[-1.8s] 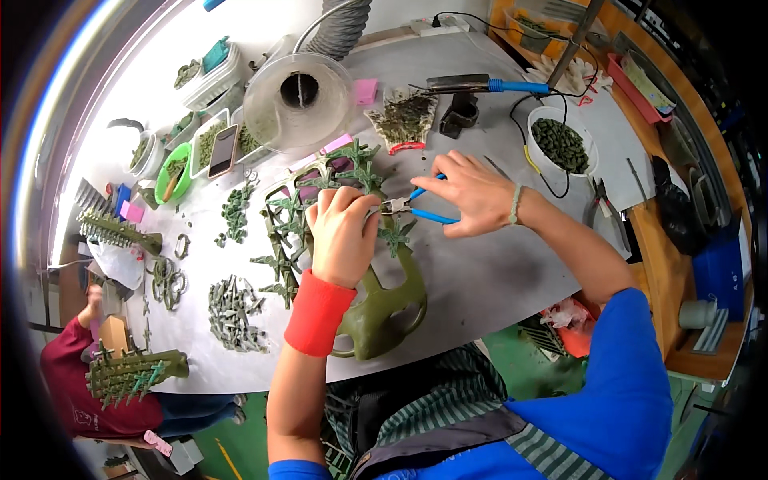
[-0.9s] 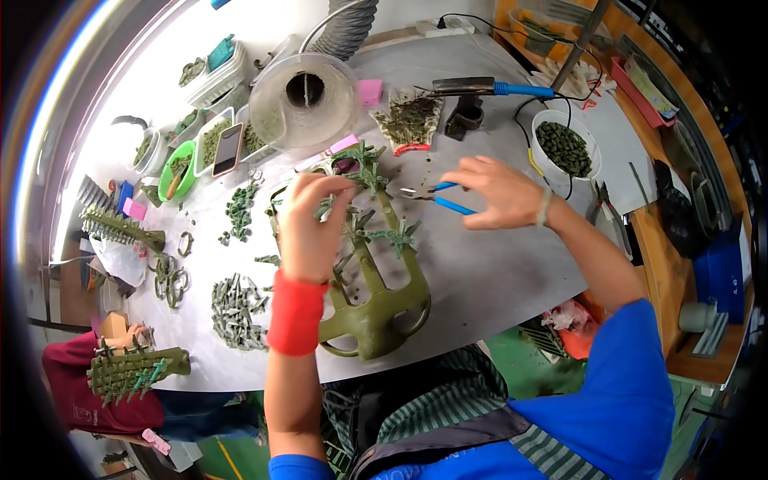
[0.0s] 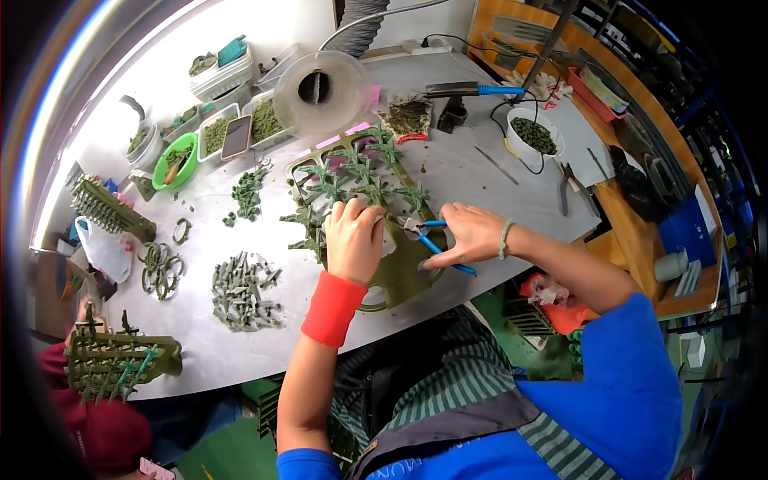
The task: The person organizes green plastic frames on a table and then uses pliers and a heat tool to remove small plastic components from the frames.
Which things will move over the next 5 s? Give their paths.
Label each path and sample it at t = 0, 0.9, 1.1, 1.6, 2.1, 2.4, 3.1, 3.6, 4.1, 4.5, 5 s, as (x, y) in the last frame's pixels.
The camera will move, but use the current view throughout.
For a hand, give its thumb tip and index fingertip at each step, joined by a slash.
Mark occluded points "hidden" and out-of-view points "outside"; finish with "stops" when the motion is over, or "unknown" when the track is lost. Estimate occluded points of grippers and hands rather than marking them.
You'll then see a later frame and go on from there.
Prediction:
blue-handled cutting pliers: (430, 238) (426, 236) (415, 232) (399, 251) (388, 249) (389, 244) (368, 238) (370, 230) (482, 223) (487, 207) (476, 210)
left hand: (380, 223)/(382, 214) (388, 218)/(390, 210) (382, 215)/(383, 209) (315, 214)/(316, 199) (357, 238)/(358, 230) (355, 230)/(358, 224) (345, 214)/(344, 209) (342, 213)/(341, 208) (242, 280)/(249, 267) (302, 300)/(301, 288) (374, 323)/(366, 302)
right hand: (432, 267)/(455, 225) (426, 258)/(444, 237) (425, 263)/(440, 240) (406, 281)/(432, 245) (394, 277)/(426, 256) (398, 267)/(421, 256) (360, 268)/(411, 244) (374, 253)/(395, 237) (480, 246)/(492, 234) (494, 199)/(468, 211) (488, 215)/(470, 221)

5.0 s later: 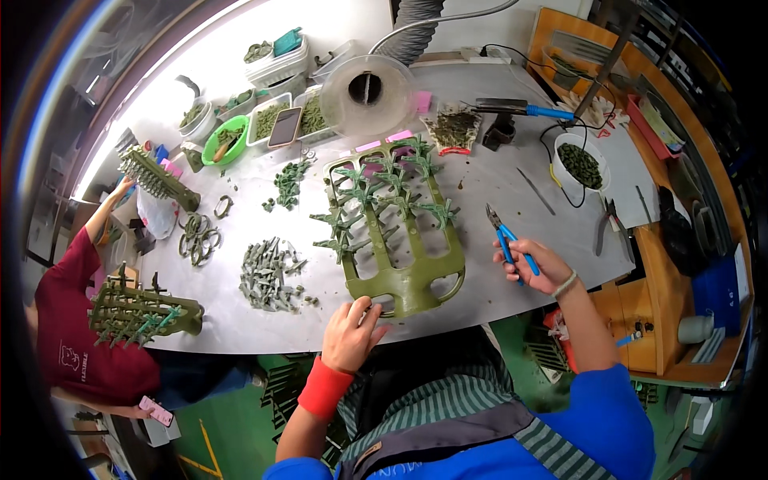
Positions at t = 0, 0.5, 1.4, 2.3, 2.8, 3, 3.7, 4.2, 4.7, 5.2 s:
blue-handled cutting pliers: (505, 236) (491, 259) (520, 242) (485, 271) (406, 252) (406, 253) (399, 253) (401, 252) (394, 240) (380, 240)
small green cross-shaped plastic piece: (338, 244) (338, 244) (338, 244) (338, 244) (338, 244) (338, 244) (351, 250) (353, 252) (327, 273) hidden
left hand: (384, 327)/(379, 307) (390, 321)/(386, 309) (407, 321)/(403, 305) (379, 306)/(374, 301) (348, 266)/(332, 249) (351, 252)/(341, 239) (353, 244)/(350, 234) (350, 243)/(349, 236) (327, 262)/(320, 249) (344, 219)/(336, 204)
right hand: (515, 244)/(498, 246) (496, 268)/(477, 265) (528, 240)/(510, 243) (481, 294)/(477, 255) (425, 279)/(420, 239) (428, 279)/(418, 236) (419, 274)/(402, 234) (422, 268)/(404, 241) (411, 269)/(412, 232) (386, 271)/(397, 229)

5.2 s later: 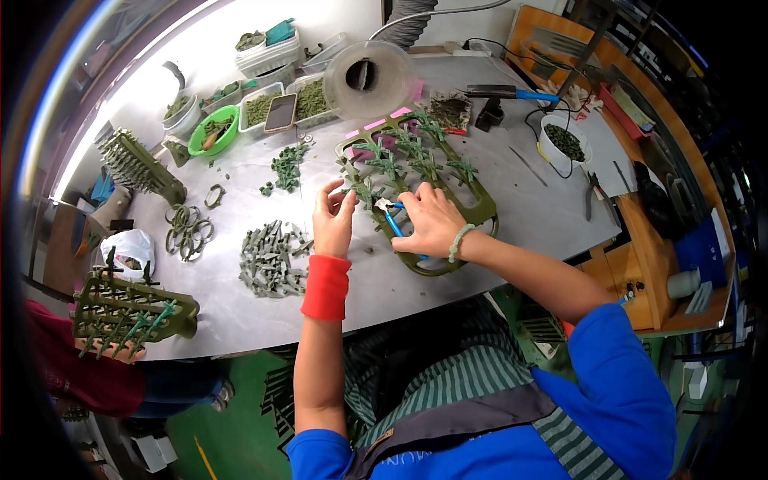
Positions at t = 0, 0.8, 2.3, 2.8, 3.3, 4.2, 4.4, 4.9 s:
blue-handled cutting pliers: (391, 214) (394, 213) (389, 223) (398, 218) (375, 208) (363, 199) (349, 206) (337, 198)
small green cross-shaped plastic piece: (361, 190) (365, 191) (369, 195) (345, 193) (327, 205) (301, 225) stops
left hand: (354, 194)/(342, 182) (351, 190)/(352, 183) (357, 189)/(356, 180) (334, 189)/(334, 181) (336, 221)/(331, 212) (417, 252)/(416, 244) stops
right hand: (400, 243)/(406, 202) (413, 231)/(414, 213) (393, 249)/(398, 224) (416, 247)/(415, 224) (381, 233)/(406, 213) (375, 218)/(393, 206) (366, 225)/(381, 190) (332, 203)/(370, 184)

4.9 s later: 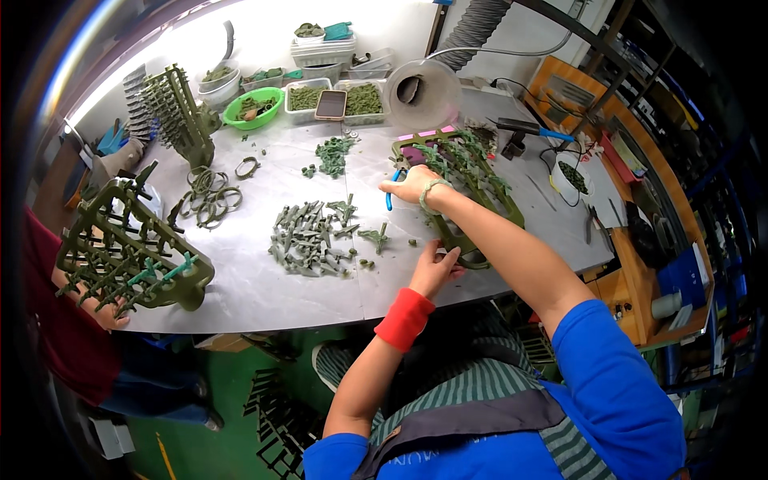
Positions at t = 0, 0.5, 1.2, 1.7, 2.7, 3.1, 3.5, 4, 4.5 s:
blue-handled cutting pliers: (391, 187) (384, 177) (384, 188) (475, 257) (550, 228) stops
green plastic frame with four ribs: (463, 192) (465, 188) (470, 188) (470, 188) (463, 199) (466, 197) (457, 207) stops
left hand: (458, 249)/(451, 244) (460, 247)/(451, 239) (450, 254)/(452, 249) (410, 213)/(419, 220) (469, 274)/(467, 263) (485, 272)/(484, 257) (416, 275)/(416, 262) (446, 278)/(447, 265) (461, 256)/(464, 244)
right hand: (379, 194)/(410, 186) (369, 175)/(395, 179) (381, 204)/(398, 185) (462, 281)/(474, 255) (539, 247)/(545, 225) (567, 132)/(559, 142) (547, 127)/(542, 130) (550, 135)/(548, 142) (547, 255)/(550, 235)

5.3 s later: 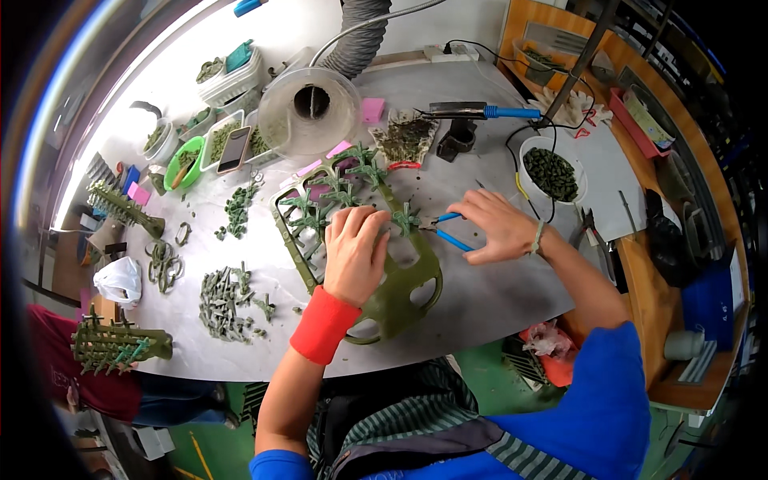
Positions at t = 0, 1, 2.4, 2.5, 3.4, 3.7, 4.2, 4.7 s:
blue-handled cutting pliers: (445, 228) (432, 249) (431, 250) (431, 250) (430, 250) (439, 245) (492, 253) (487, 251)
small green cross-shaped plastic piece: (404, 218) (407, 220) (410, 219) (409, 219) (411, 220) (409, 218) (333, 266) (267, 310)
left hand: (383, 237)/(387, 218) (389, 225)/(399, 211) (389, 222)/(401, 202) (389, 222)/(402, 202) (391, 220)/(402, 204) (389, 218)/(399, 207) (278, 246)/(274, 226) (262, 319)/(266, 303)
right hand: (472, 256)/(456, 211) (440, 275)/(449, 235) (436, 284)/(454, 241) (437, 285)/(454, 240) (435, 279)/(448, 235) (444, 270)/(450, 246) (500, 284)/(506, 248) (533, 97)/(531, 112)

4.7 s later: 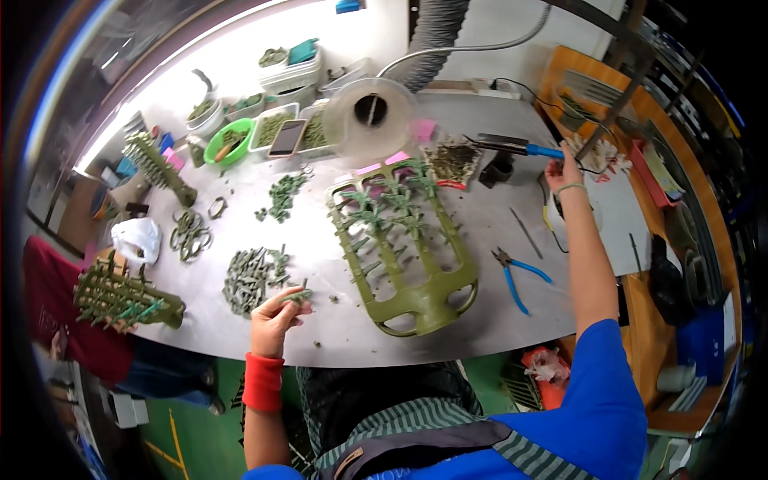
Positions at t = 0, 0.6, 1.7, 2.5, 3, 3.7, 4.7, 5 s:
blue-handled soldering iron: (529, 149) (565, 153) (356, 266) (342, 242) (336, 231) (344, 240) (351, 272) (363, 269)
small green cross-shaped plastic piece: (299, 292) (299, 292) (299, 292) (299, 292) (299, 292) (299, 292) (306, 257) (321, 234)
small green cross-shaped plastic piece: (300, 296) (281, 246) (323, 208) stops
left hand: (294, 304)/(300, 289) (266, 246)/(265, 229) (313, 207)/(315, 201) (310, 204)/(312, 199) (312, 205)/(314, 200) (314, 205)/(316, 200) (297, 264)/(302, 258) (308, 236)/(311, 231)
right hand: (563, 141)/(559, 154) (603, 162)/(594, 159) (448, 332)/(441, 323) (395, 320)/(389, 302) (386, 304)/(381, 287) (393, 320)/(388, 301) (426, 343)/(417, 326) (427, 341)/(418, 324)

